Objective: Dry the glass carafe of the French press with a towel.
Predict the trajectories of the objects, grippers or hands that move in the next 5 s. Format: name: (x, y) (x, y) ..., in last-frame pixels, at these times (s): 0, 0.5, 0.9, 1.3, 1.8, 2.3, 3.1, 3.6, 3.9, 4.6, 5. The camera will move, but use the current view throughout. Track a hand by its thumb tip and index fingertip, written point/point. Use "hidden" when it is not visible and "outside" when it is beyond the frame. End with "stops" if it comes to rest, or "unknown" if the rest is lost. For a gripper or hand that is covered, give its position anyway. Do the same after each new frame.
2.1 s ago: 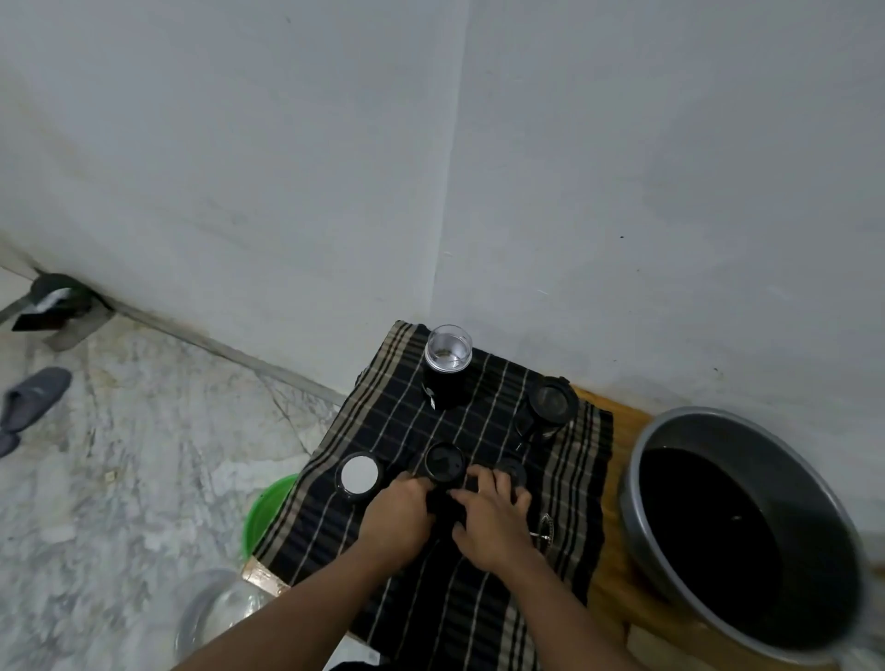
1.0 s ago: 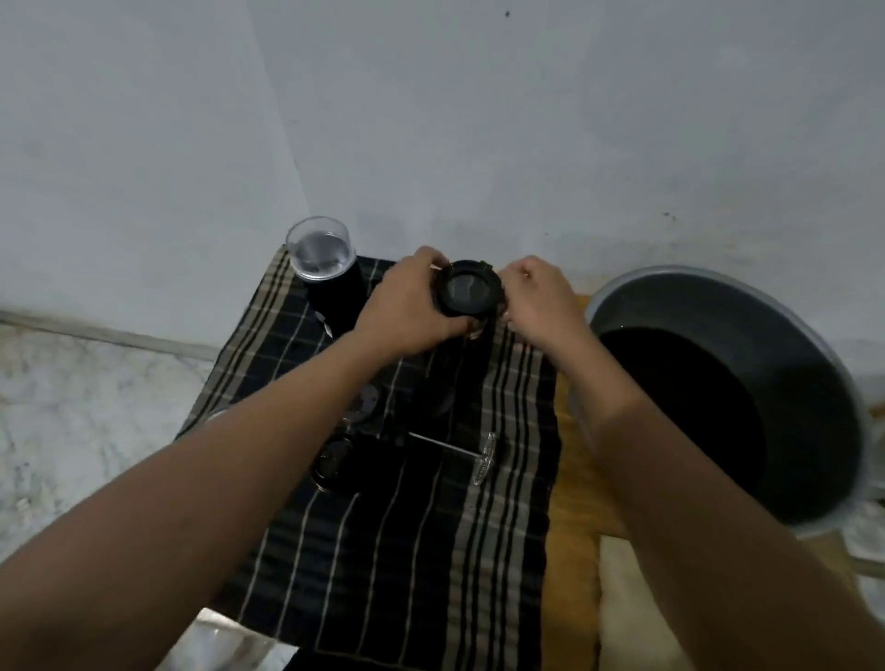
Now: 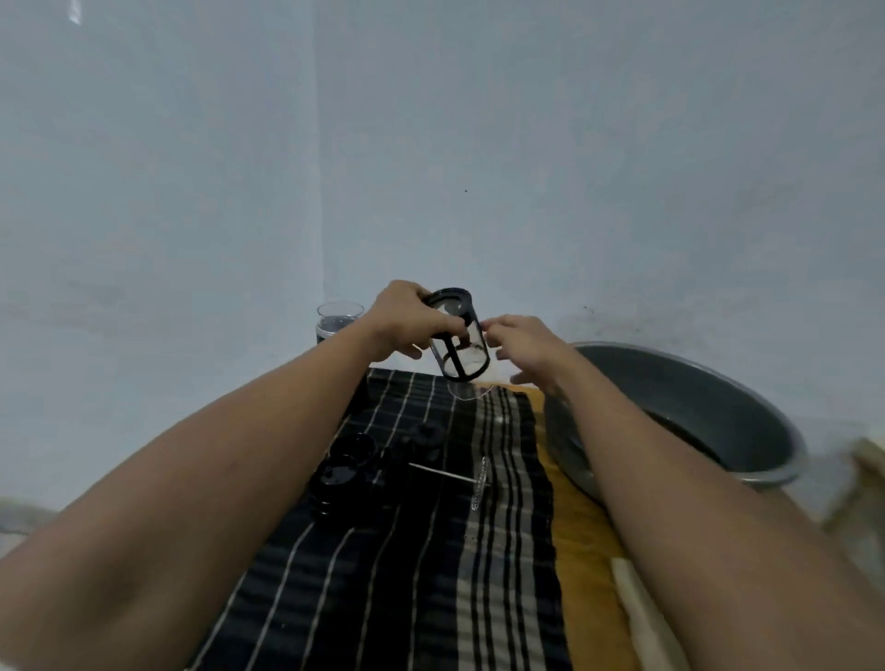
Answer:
glass French press carafe with black frame: (458, 339) (513, 429) (502, 432) (531, 448) (512, 399) (498, 382) (525, 382) (503, 404) (518, 364) (483, 364) (492, 359)
beige towel: (644, 616) (644, 616) outside (717, 486) (649, 431) (657, 381) (575, 363) (552, 387) (588, 374) (565, 386) (564, 407)
left hand: (463, 333)/(445, 321) (500, 390)/(475, 395) (472, 396)/(470, 417) (489, 379)/(468, 402) (529, 369)/(518, 383) (495, 364)/(496, 376) (493, 378)/(497, 399) (507, 364)/(512, 363) (555, 360)/(533, 364) (547, 364)/(535, 368) (555, 360)/(520, 360)
right hand: (484, 332)/(476, 331) (531, 466)/(562, 400) (681, 618)/(706, 604) (808, 449)/(735, 479) (562, 375)/(521, 367) (580, 358)/(594, 297) (564, 341)/(530, 378) (555, 345)/(543, 355) (591, 326)/(550, 349) (551, 366)/(530, 377) (594, 368)/(516, 369)

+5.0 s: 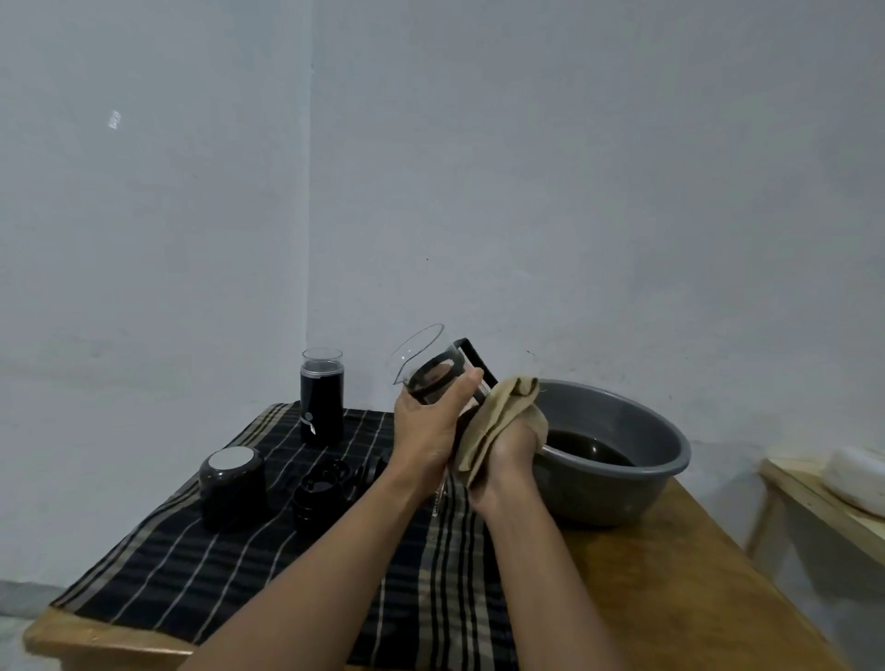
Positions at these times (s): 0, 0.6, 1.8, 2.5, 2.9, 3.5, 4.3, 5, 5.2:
glass French press carafe with black frame: (441, 376) (426, 356) (423, 378) (413, 374) (449, 407) (442, 409) (463, 388) stops
beige towel: (498, 415) (471, 418) (463, 396) (446, 405) (505, 344) (464, 387) (458, 388) (458, 378) (445, 379)
left hand: (484, 374)/(464, 380) (418, 316)/(433, 347) (444, 351)/(420, 377) (427, 343)/(402, 377) (493, 421)/(432, 391) (481, 430)/(425, 390) (490, 415)/(424, 336) (456, 349)/(440, 360) (446, 321)/(453, 360)
right hand: (514, 381)/(460, 385) (468, 394)/(467, 407) (433, 399)/(430, 395) (468, 377)/(436, 411) (570, 323)/(523, 313) (489, 352)/(472, 380) (486, 361)/(451, 380) (526, 422)/(436, 396) (413, 489)/(425, 395)

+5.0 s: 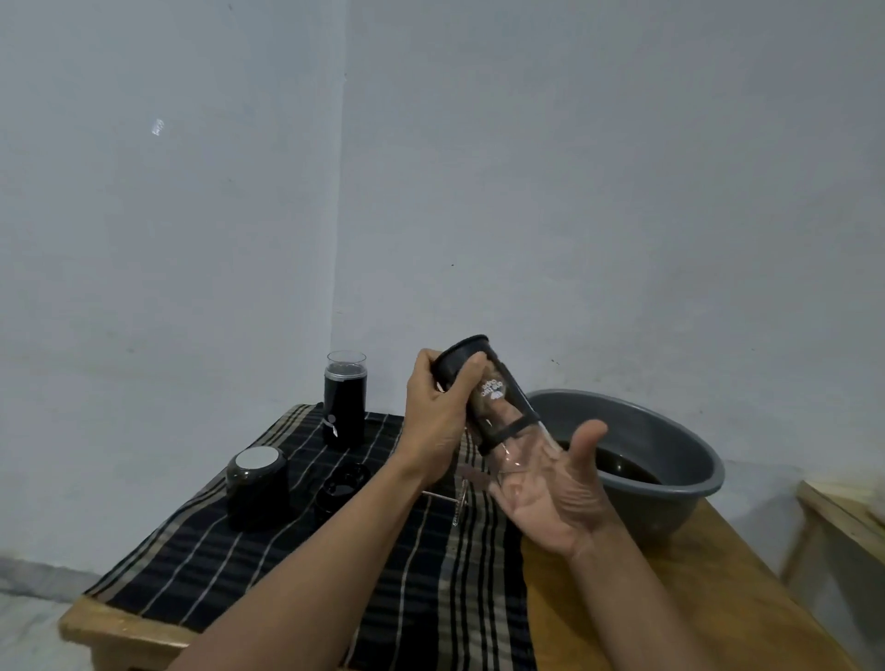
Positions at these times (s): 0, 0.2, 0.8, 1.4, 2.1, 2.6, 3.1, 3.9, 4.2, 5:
glass French press carafe with black frame: (492, 401) (487, 404) (483, 429) (483, 418) (484, 425) (492, 425) (466, 420) (480, 407) (512, 421) (480, 427)
beige towel: (487, 389) (473, 390) (471, 416) (481, 413) (484, 429) (492, 425) (560, 457) (505, 413) (580, 400) (552, 378)
left hand: (484, 359)/(466, 369) (474, 330)/(479, 369) (484, 366)/(483, 382) (448, 361)/(464, 346) (468, 363)/(479, 412) (464, 375)/(470, 409) (436, 376)/(433, 388) (462, 383)/(459, 400) (477, 406)/(489, 425) (460, 409)/(447, 402)
right hand: (559, 438)/(463, 406) (440, 501)/(452, 405) (559, 398)/(460, 429) (626, 396)/(493, 417) (508, 442)/(493, 432) (474, 463)/(493, 417) (528, 451)/(521, 454) (499, 415)/(493, 375) (567, 389)/(565, 376) (574, 365)/(551, 367)

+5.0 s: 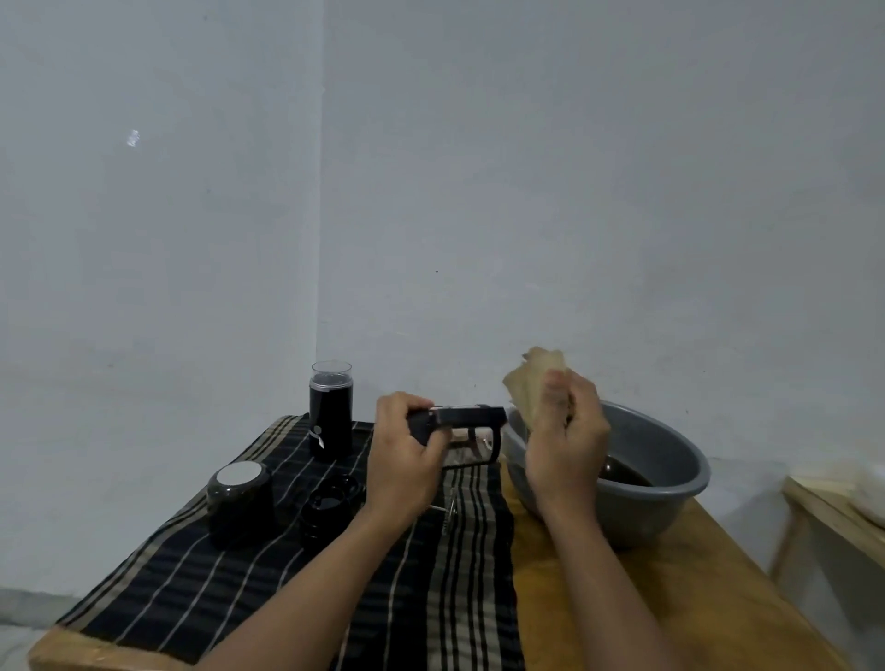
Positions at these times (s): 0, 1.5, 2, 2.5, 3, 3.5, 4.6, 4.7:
glass French press carafe with black frame: (465, 434) (460, 473) (459, 471) (445, 428) (440, 427) (434, 425) (481, 424) (468, 421)
beige towel: (534, 383) (498, 479) (489, 459) (519, 459) (462, 446) (457, 429) (518, 377) (504, 387)
left hand: (444, 416)/(431, 410) (458, 380)/(479, 418) (455, 383)/(484, 430) (417, 345)/(426, 367) (448, 369)/(462, 400) (447, 372)/(443, 377) (491, 452)/(476, 428) (474, 419)/(469, 419)
right hand: (554, 370)/(532, 372) (494, 439)/(483, 433) (494, 439)/(464, 408) (534, 444)/(516, 425) (467, 430)/(452, 400) (473, 403)/(459, 378) (515, 383)/(515, 363) (501, 396)/(497, 376)

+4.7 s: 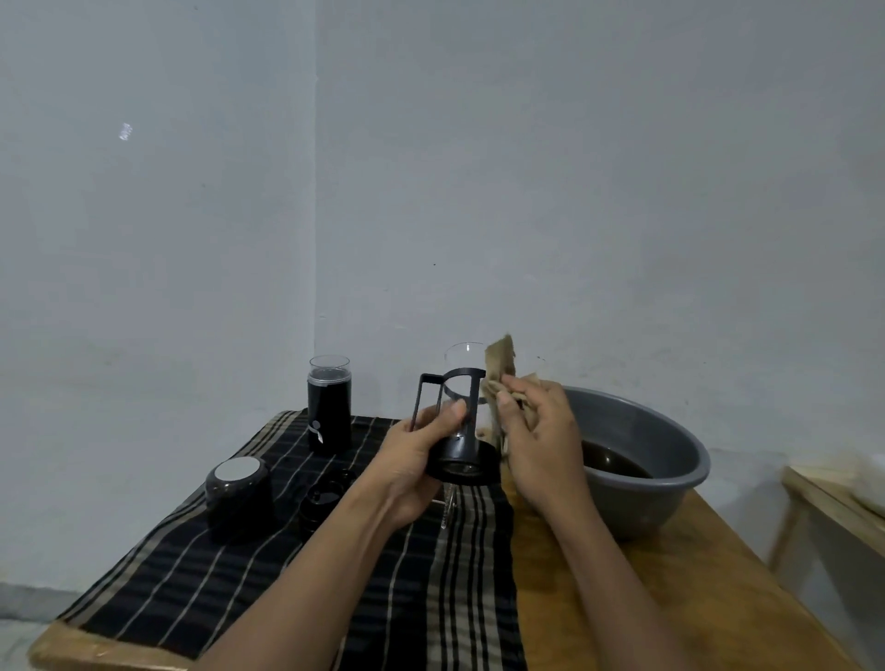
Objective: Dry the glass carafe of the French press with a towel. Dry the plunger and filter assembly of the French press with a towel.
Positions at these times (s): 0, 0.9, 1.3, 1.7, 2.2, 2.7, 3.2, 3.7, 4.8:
glass French press carafe with black frame: (466, 415) (428, 386) (428, 380) (439, 390) (432, 420) (436, 394) (433, 412) stops
beige towel: (502, 380) (477, 420) (478, 442) (487, 447) (517, 584) (517, 584) (517, 584) (517, 584) (521, 497)
metal plunger and filter assembly with black lid: (444, 506) (444, 506) (444, 506) (444, 506) (444, 506) (444, 506) (444, 506) (444, 506) (471, 451)
left hand: (472, 413)/(468, 413) (432, 365)/(441, 383) (447, 381)/(427, 370) (460, 401)/(425, 360) (447, 429)/(393, 381) (443, 425)/(433, 375) (436, 431)/(427, 406) (444, 443)/(430, 424) (455, 459)/(473, 465)
right hand: (500, 390)/(495, 370) (464, 441)/(460, 415) (470, 439)/(459, 417) (489, 416)/(482, 401) (518, 489)/(510, 479) (470, 408)/(464, 388) (457, 427)/(446, 421) (463, 452)/(472, 471) (504, 440)/(483, 412)

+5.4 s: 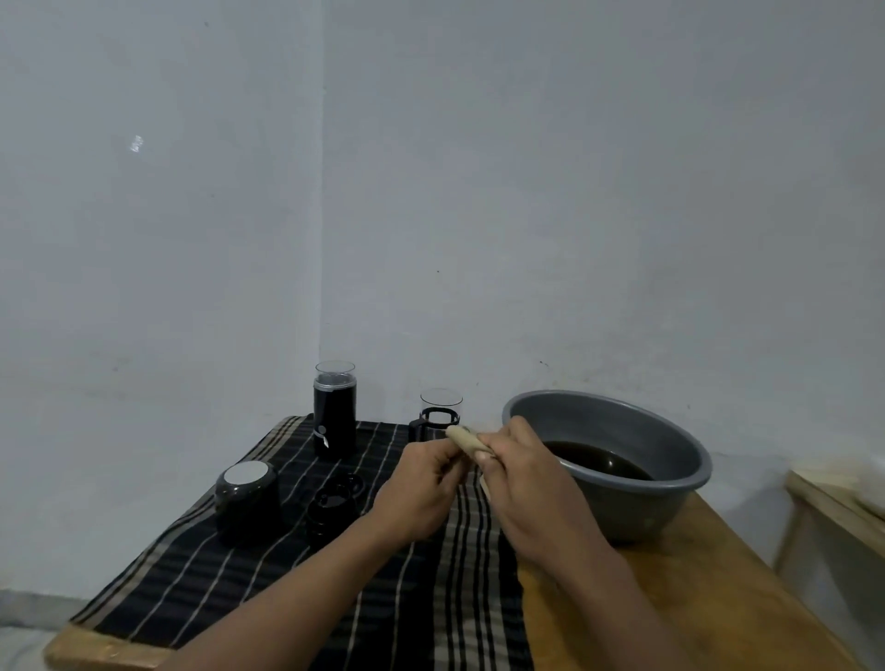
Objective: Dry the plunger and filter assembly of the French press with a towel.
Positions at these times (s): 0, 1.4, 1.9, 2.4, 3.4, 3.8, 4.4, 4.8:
beige towel: (473, 448) (490, 463) (532, 500) (523, 516) (526, 449) (518, 533) (554, 570) (545, 554)
metal plunger and filter assembly with black lid: (467, 459) (454, 453) (493, 459) (472, 452) (468, 457) (469, 463) (455, 458) (456, 457)
left hand: (467, 452)/(485, 472) (464, 437)/(477, 472) (481, 460)/(496, 477) (465, 456)/(475, 476) (461, 462)/(465, 476) (460, 466)/(456, 485) (451, 464)/(455, 480) (447, 464)/(446, 481)
right hand: (476, 441)/(458, 427) (487, 459)/(480, 437) (530, 435)/(529, 421) (499, 458)/(479, 434) (477, 460)/(470, 441) (492, 448)/(489, 460) (485, 481)/(465, 467) (501, 464)/(482, 472)

